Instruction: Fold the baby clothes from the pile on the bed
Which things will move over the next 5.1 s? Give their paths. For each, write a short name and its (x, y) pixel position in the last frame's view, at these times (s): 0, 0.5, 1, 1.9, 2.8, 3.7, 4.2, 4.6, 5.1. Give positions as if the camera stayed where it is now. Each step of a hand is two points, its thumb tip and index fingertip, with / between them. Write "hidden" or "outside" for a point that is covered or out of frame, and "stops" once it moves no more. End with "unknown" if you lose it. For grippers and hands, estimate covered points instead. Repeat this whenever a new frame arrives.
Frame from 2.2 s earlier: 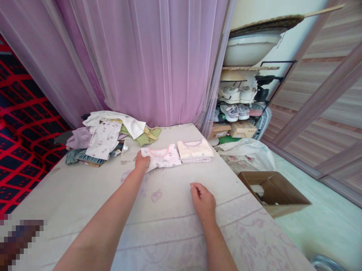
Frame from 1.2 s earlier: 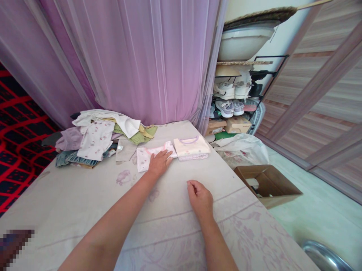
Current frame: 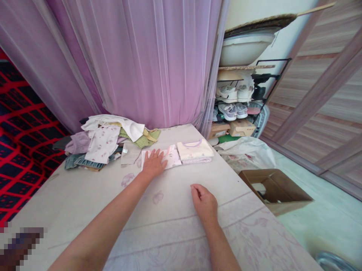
left hand: (166, 161)/(163, 153) (171, 167)/(169, 156) (164, 169)/(161, 161) (108, 239)/(110, 221) (102, 252)/(97, 231) (101, 251)/(97, 231) (107, 249)/(104, 228) (88, 231)/(94, 238) (75, 221)/(88, 218)
right hand: (194, 188)/(190, 188) (194, 188)/(190, 188) (194, 188)/(191, 188) (193, 194)/(191, 191) (200, 216)/(197, 207) (200, 216)/(196, 208) (201, 217)/(198, 207) (202, 217)/(199, 209) (196, 206)/(192, 200)

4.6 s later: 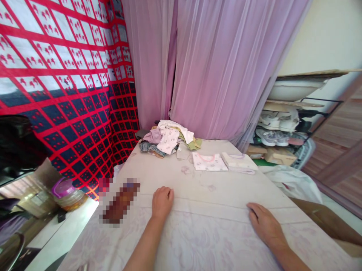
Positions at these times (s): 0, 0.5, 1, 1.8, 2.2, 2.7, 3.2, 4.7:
white baby T-shirt: (179, 128) (179, 128) (179, 128) (177, 137) (178, 154) (180, 180) (177, 187) (197, 173)
left hand: (171, 190)/(171, 197) (164, 180)/(167, 183) (160, 178)/(162, 180) (160, 178)/(161, 180) (161, 179)/(161, 177) (175, 183)/(174, 186) (171, 188)/(172, 191) (172, 152)/(168, 156)
right hand: (250, 210)/(245, 205) (243, 202)/(238, 197) (193, 153)/(190, 147) (181, 154)/(179, 158) unknown

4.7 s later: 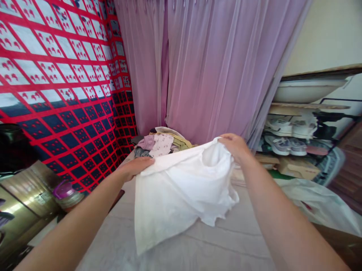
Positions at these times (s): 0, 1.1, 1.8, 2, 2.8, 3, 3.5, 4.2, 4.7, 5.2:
white baby T-shirt: (182, 184) (179, 212) (182, 206) (182, 204) (180, 210) (179, 210) (178, 210) (179, 206) (178, 203) (178, 195)
left hand: (154, 160)/(153, 164) (154, 171)/(153, 173) (151, 181)/(148, 179) (154, 193)/(149, 193) (141, 206)/(139, 203) (146, 193)/(145, 191) (154, 176)/(152, 174) (150, 188)/(151, 182) (146, 240)/(147, 233) (149, 207)/(145, 216)
right hand: (217, 140)/(218, 138) (191, 180)/(191, 182) (217, 181)/(218, 187) (224, 198)/(227, 205) (232, 214)/(231, 216) (219, 191)/(217, 191) (211, 175)/(209, 177) (219, 189)/(217, 187) (214, 242)/(209, 236) (208, 206)/(205, 204)

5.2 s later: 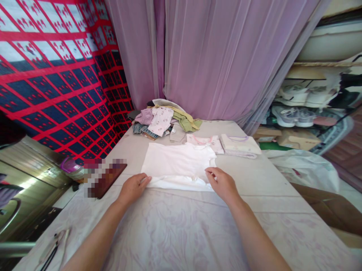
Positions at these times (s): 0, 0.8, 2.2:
white baby T-shirt: (178, 166) (180, 168) (181, 176)
left hand: (150, 176)/(147, 183) (147, 191)/(148, 184) (157, 187)/(157, 172)
right hand: (207, 174)/(204, 172) (197, 191)/(193, 190) (211, 160)/(212, 162)

